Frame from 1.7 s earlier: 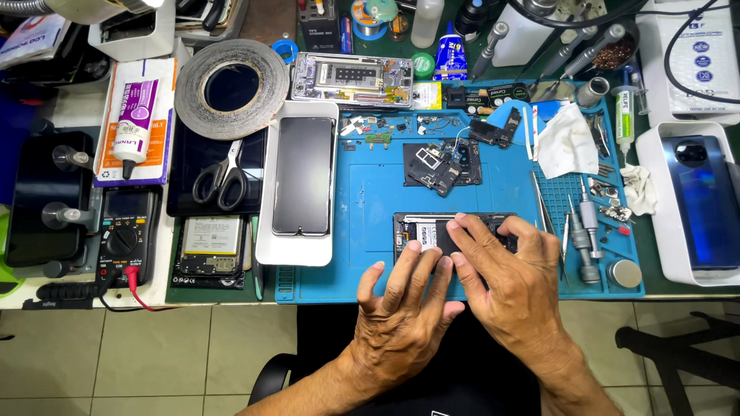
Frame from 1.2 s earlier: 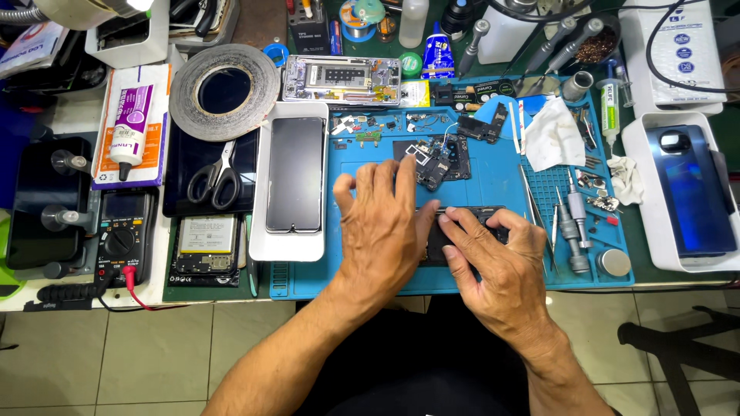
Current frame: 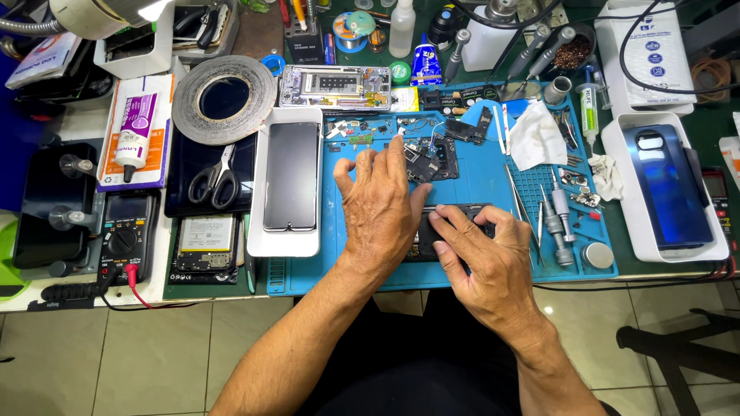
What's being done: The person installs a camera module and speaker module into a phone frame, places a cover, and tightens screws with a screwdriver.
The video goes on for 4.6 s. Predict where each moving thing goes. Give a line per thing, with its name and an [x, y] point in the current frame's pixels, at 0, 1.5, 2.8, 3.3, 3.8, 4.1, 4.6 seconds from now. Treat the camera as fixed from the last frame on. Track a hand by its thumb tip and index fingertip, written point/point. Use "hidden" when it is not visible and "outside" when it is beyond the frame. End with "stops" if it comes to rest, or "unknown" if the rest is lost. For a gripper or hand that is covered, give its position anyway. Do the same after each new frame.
black speaker module: [467, 128] [420, 229] [386, 232] stops
left hand: [426, 187]/[399, 140] [410, 254]/[391, 210] [378, 251]/[389, 239] [379, 256]/[390, 242] [381, 249]/[393, 239] [383, 256]/[396, 240] [384, 255]/[398, 241]
right hand: [439, 242]/[430, 217] [439, 234]/[441, 222] [456, 229]/[441, 217] [457, 229]/[442, 218] [456, 229]/[442, 221] [458, 229]/[442, 221] [431, 253]/[408, 250]

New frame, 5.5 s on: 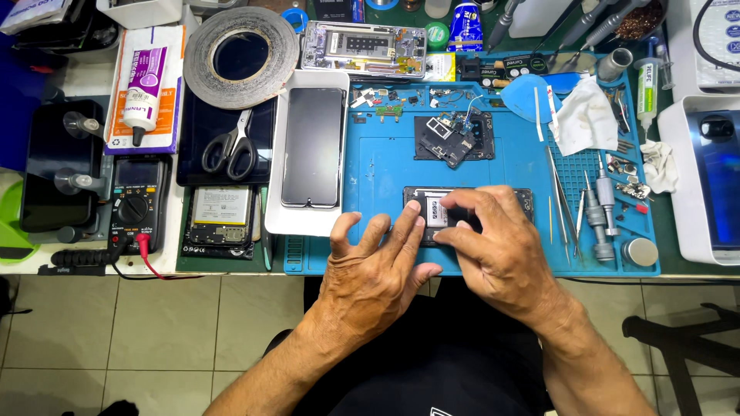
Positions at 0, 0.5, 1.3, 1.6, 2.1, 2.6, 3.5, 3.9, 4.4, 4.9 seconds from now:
left hand: [439, 262]/[418, 220] [424, 250]/[418, 223] [435, 261]/[409, 239] [437, 258]/[411, 241] [439, 250]/[415, 241] [437, 249]/[419, 231] [425, 255]/[420, 228] [434, 267]/[431, 235] [450, 271]/[434, 243] [457, 273]/[433, 239]
right hand: [459, 225]/[439, 233] [442, 196]/[411, 194] [472, 222]/[434, 222] [468, 239]/[437, 230] [474, 241]/[436, 232] [474, 242]/[439, 230] [479, 264]/[443, 237] [482, 265]/[451, 239] [484, 259]/[451, 238] [514, 261]/[481, 233]

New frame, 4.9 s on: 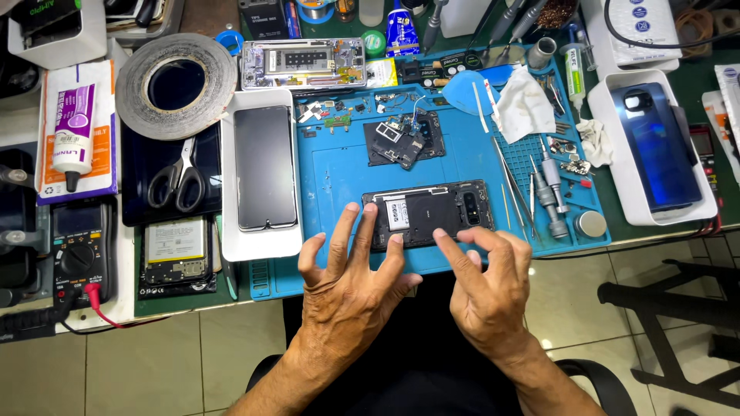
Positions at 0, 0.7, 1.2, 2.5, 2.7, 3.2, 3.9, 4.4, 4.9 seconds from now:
left hand: [422, 273]/[395, 243] [409, 260]/[397, 244] [407, 256]/[394, 239] [387, 249]/[386, 231] [383, 243]/[383, 235] [362, 241]/[378, 230] [400, 258]/[383, 229] [416, 266]/[383, 232] [408, 255]/[386, 240]
right hand: [474, 253]/[439, 230] [420, 221]/[410, 196] [412, 227]/[407, 199] [422, 245]/[409, 203] [426, 245]/[409, 207] [422, 246]/[403, 205] [404, 268]/[407, 211] [409, 283]/[407, 214] [566, 180]/[565, 169]

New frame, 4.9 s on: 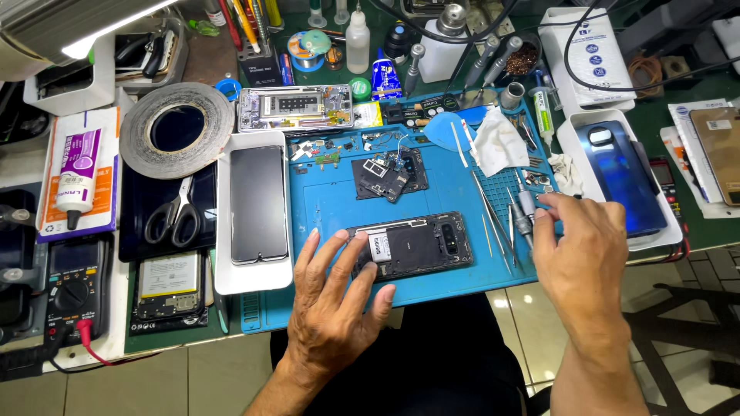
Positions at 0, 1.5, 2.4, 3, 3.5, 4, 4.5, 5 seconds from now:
black speaker module: [361, 253] [342, 257] stops
gray precision screwdriver: [524, 225] [401, 243] [352, 199] [465, 174] [385, 203] [350, 202] [392, 219] [393, 222]
left hand: [394, 285]/[374, 270] [357, 274]/[352, 271] [360, 289]/[344, 275] [355, 288]/[345, 279] [361, 294]/[347, 282] stops
right hand: [543, 210]/[540, 200] [391, 266]/[394, 223] [338, 213]/[346, 182] [460, 171]/[477, 151] [369, 214]/[381, 181] [337, 212]/[345, 181] [376, 222]/[391, 192] [377, 226]/[390, 198]

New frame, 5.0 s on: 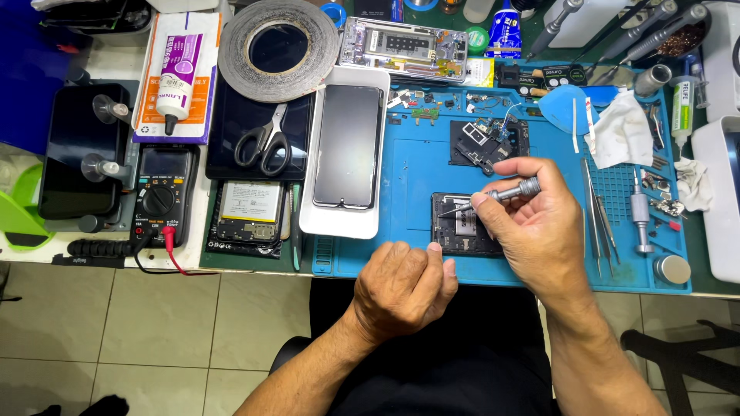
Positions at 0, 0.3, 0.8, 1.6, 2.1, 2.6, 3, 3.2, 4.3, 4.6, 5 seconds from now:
gray precision screwdriver: [497, 196] [496, 197] [496, 198] [452, 204] [450, 201] [449, 199] [452, 199] [452, 200] [453, 202] [454, 161] [452, 163]
right hand: [476, 197]/[498, 170] [476, 198]/[497, 169] [476, 200]/[497, 170] [451, 214]/[430, 187] [451, 219]/[429, 190] [443, 214]/[436, 194] [444, 211]/[436, 178] [436, 215]/[443, 187] [451, 218]/[421, 185] [434, 170]/[442, 151] [430, 170]/[438, 157]

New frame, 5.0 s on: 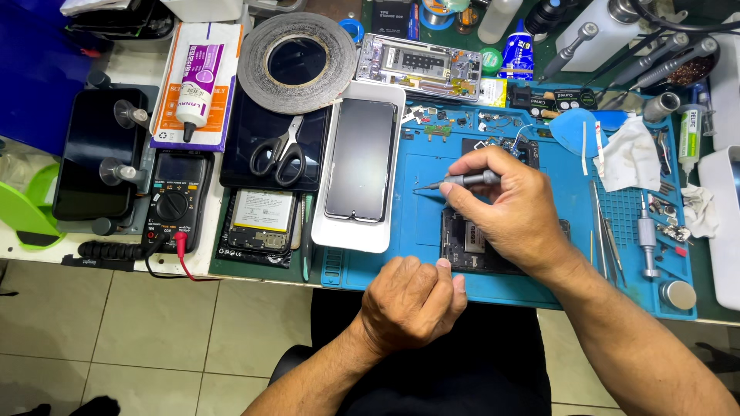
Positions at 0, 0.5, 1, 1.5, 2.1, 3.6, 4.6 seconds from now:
gray precision screwdriver: [465, 181] [513, 217] [510, 216] [511, 217] [486, 223] hidden [471, 204]
right hand: [443, 187]/[451, 175] [493, 218]/[502, 207] [489, 218]/[499, 206] [491, 217]/[501, 207] [486, 224]/[484, 218] [452, 201]/[485, 202] [447, 212]/[482, 209]

